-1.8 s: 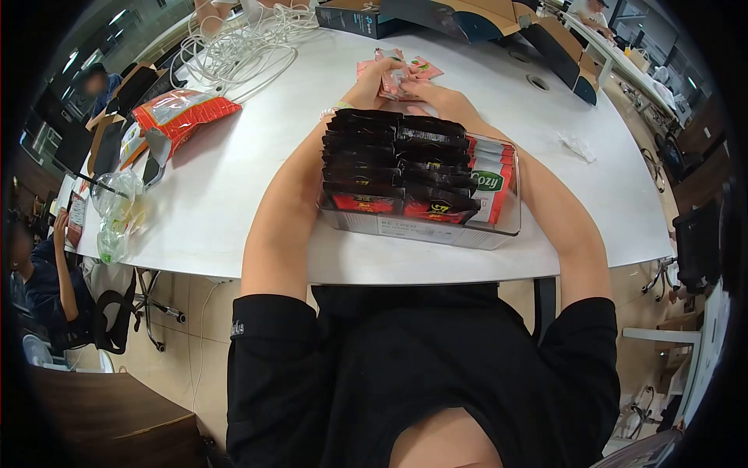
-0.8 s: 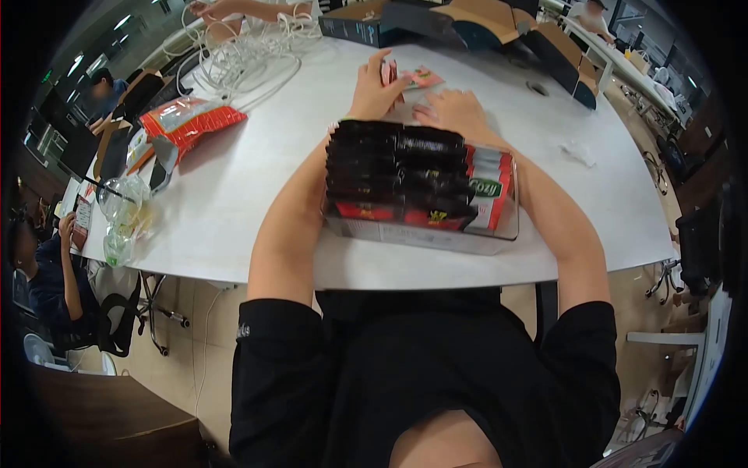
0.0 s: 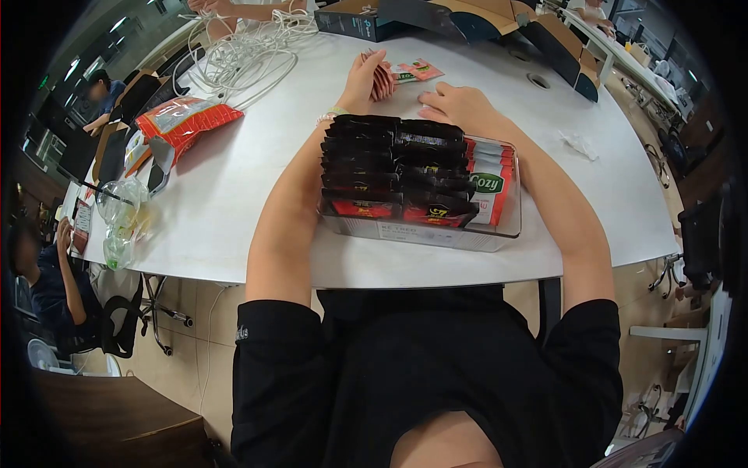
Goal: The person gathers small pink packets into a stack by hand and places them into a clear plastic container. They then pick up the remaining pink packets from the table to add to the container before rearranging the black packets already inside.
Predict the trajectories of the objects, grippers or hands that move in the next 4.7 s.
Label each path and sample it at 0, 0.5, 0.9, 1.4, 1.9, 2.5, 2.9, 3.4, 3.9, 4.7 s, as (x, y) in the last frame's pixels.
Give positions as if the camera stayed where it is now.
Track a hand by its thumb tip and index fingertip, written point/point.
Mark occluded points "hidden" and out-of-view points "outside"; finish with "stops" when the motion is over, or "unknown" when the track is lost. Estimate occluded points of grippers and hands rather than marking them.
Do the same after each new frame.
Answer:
stack of pink tea packets: (382, 81) (379, 81) (384, 82) (355, 62) (350, 63) (388, 75) (346, 67) (343, 78) (379, 84) (378, 77)
pink Cozy tea packet: (428, 110) (432, 108) (427, 69) hidden hidden hidden hidden hidden hidden hidden
pink Cozy tea packet: (403, 76) (403, 76) (403, 76) (399, 76) (384, 73) hidden hidden hidden hidden hidden
pink Cozy tea packet: hidden hidden hidden hidden hidden hidden (369, 71) (388, 69) (391, 75) hidden
pink Cozy tea packet: (425, 70) (425, 70) (425, 70) (425, 70) (425, 70) (425, 70) (425, 70) hidden hidden (467, 82)
left hand: (384, 53)/(383, 56) (376, 49)/(379, 58) (379, 51)/(389, 61) (379, 61)/(353, 39) (374, 69)/(352, 55) (404, 88)/(378, 39) (366, 72)/(336, 49) (352, 55)/(332, 48) (386, 62)/(383, 54) (399, 76)/(380, 61)
right hand: (425, 114)/(430, 106) (432, 109)/(432, 101) (439, 83)/(430, 60) (421, 94)/(412, 78) (404, 75)/(404, 72) (385, 54)/(391, 68) (371, 87)/(373, 79) (399, 52)/(398, 51) (389, 63)/(395, 65) (470, 85)/(469, 74)

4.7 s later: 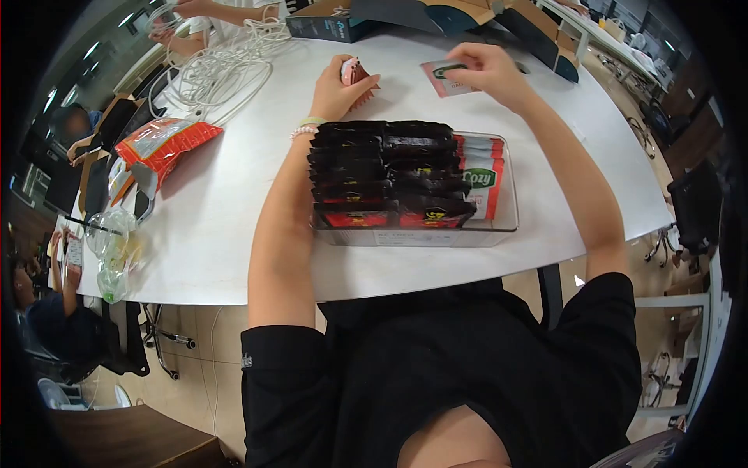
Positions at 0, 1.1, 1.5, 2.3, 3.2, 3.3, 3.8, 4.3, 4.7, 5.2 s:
stack of pink tea packets: (356, 80) (312, 102) (298, 117) (297, 101) (300, 110) (301, 110) (305, 110) (361, 198) (421, 229) (457, 290)
pink Cozy tea packet: (448, 77) (475, 167) (481, 179) hidden hidden hidden hidden hidden hidden hidden
pink Cozy tea packet: hidden hidden hidden hidden hidden hidden hidden hidden (469, 205) (481, 167)
left hand: (377, 76)/(357, 63) (327, 110)/(322, 106) (291, 92)/(305, 102) (283, 89)/(308, 71) (290, 82)/(301, 90) (294, 83)/(304, 91) (299, 84)/(313, 94) (360, 293)/(416, 142) (436, 246)/(444, 230) (434, 311)/(480, 277)
right hand: (451, 80)/(449, 68) (471, 195)/(440, 143) (480, 197)/(446, 131) (477, 196)/(436, 129) (464, 248)/(489, 226) (458, 260)/(493, 223) (457, 278)/(493, 219) (483, 221)/(532, 140) (461, 232)/(471, 188) (484, 180)/(461, 141)

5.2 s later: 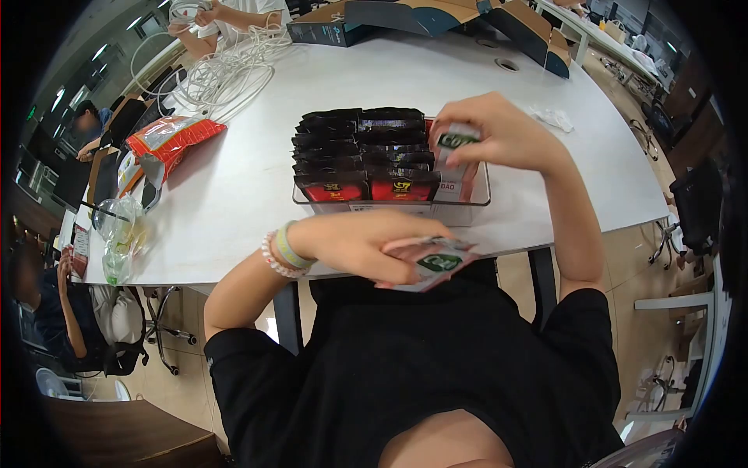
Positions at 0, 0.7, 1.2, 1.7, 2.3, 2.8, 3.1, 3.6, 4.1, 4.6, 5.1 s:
stack of pink tea packets: (430, 260) (444, 223) (444, 226) (445, 227) (444, 211) stops
pink Cozy tea packet: hidden hidden hidden hidden hidden (459, 149) (462, 118) (451, 113) (444, 131) (450, 148) (448, 147)
left hand: (406, 278)/(454, 249) (441, 234)/(463, 206) (436, 235)/(451, 202) (432, 238)/(455, 199) (442, 220)/(450, 205) (452, 221)/(464, 195) (446, 229)/(463, 197) stops
right hand: (457, 158)/(433, 122) (456, 151)/(428, 97) (445, 139)/(430, 104) (445, 124)/(455, 147) (467, 120)/(475, 133) (468, 138)/(470, 132) (471, 111)/(474, 105) (466, 106)/(465, 100) (454, 129)/(452, 118) (450, 137)/(438, 128) (466, 144)/(449, 131)

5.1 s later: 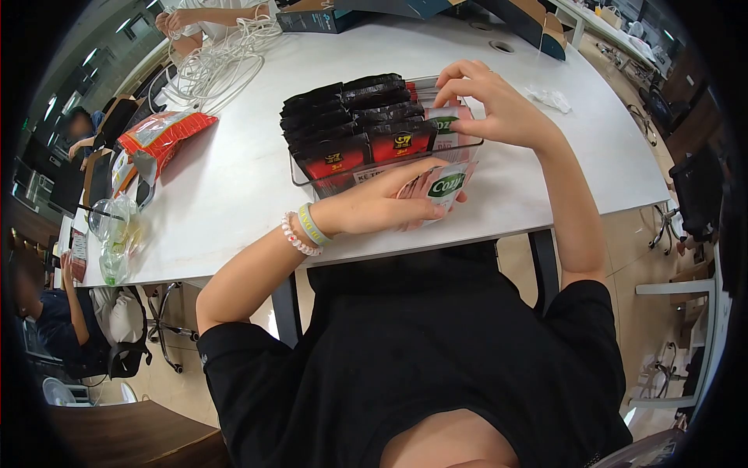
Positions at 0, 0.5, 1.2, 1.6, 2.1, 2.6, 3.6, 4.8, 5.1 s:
stack of pink tea packets: (437, 192) (438, 192) (436, 196) (430, 186) (434, 190) (439, 200) (460, 195) (444, 188) (448, 187)
pink Cozy tea packet: hidden hidden hidden (449, 172) (468, 90) (447, 102) (447, 121) (445, 118) hidden
pink Cozy tea packet: hidden hidden hidden hidden hidden hidden hidden (460, 166) (465, 107)
left hand: (445, 212)/(462, 181) (443, 209)/(463, 179) (442, 205)/(463, 174) (447, 187)/(455, 167) (445, 196)/(460, 167) (443, 209)/(464, 184) (467, 204)/(483, 182) (466, 179)/(468, 187) (465, 185)/(479, 174)
right hand: (462, 123)/(445, 110) (467, 103)/(462, 112) (440, 151)/(473, 151) (448, 174)/(447, 131) (483, 83)/(487, 78) (459, 90)/(459, 82) (455, 136)/(439, 89) (469, 156)/(474, 143) (479, 90)/(478, 88)

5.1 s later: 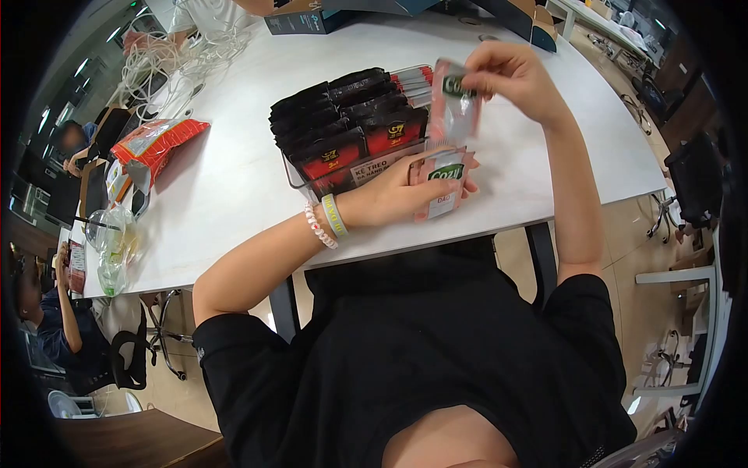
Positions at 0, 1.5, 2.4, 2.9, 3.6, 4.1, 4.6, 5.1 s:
stack of pink tea packets: (441, 184) (461, 199) (444, 177) (443, 183) (442, 184) (444, 186) (439, 184) (446, 178)
pink Cozy tea packet: (455, 102) (439, 123) (440, 124) (440, 124) (440, 124) hidden hidden hidden
pink Cozy tea packet: hidden hidden (452, 167) (456, 81) (430, 88) (436, 125) stops
pink Cozy tea packet: hidden hidden hidden hidden hidden hidden (448, 179) (451, 86)
left hand: (457, 181)/(471, 169) (447, 215)/(481, 189) (463, 170)/(465, 168) (470, 182)/(478, 179) (469, 185)/(478, 181) (469, 185)/(477, 182) (465, 182)/(468, 184) (467, 193)/(474, 184)
right hand: (468, 84)/(467, 82) (430, 133)/(393, 65) (465, 154)/(440, 110) (472, 61)/(476, 60) (442, 82)/(445, 73) (445, 129)/(449, 116) (464, 174)/(458, 147) (464, 85)/(464, 78)

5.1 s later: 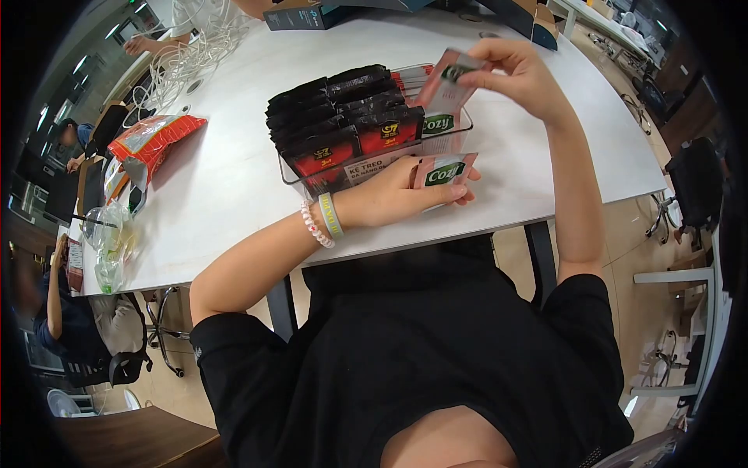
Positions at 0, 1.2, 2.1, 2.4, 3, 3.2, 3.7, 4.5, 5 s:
stack of pink tea packets: (445, 175) (457, 229) (437, 174) (438, 177) stops
pink Cozy tea packet: (451, 82) (440, 134) (439, 129) (438, 127) hidden hidden hidden hidden hidden
pink Cozy tea packet: hidden hidden (442, 165) (459, 57) (441, 128) (441, 126) (438, 128) stops
left hand: (467, 191)/(474, 181) (448, 237)/(474, 210) (463, 176)/(466, 179) (466, 188)/(473, 187) stops
right hand: (465, 82)/(464, 74) (440, 140)/(456, 134) (457, 175)/(447, 145) (474, 59)/(473, 57) (444, 127)/(439, 116) (446, 133)/(442, 116) (453, 134)/(441, 118) (442, 122)/(431, 116) (446, 140)/(440, 129)

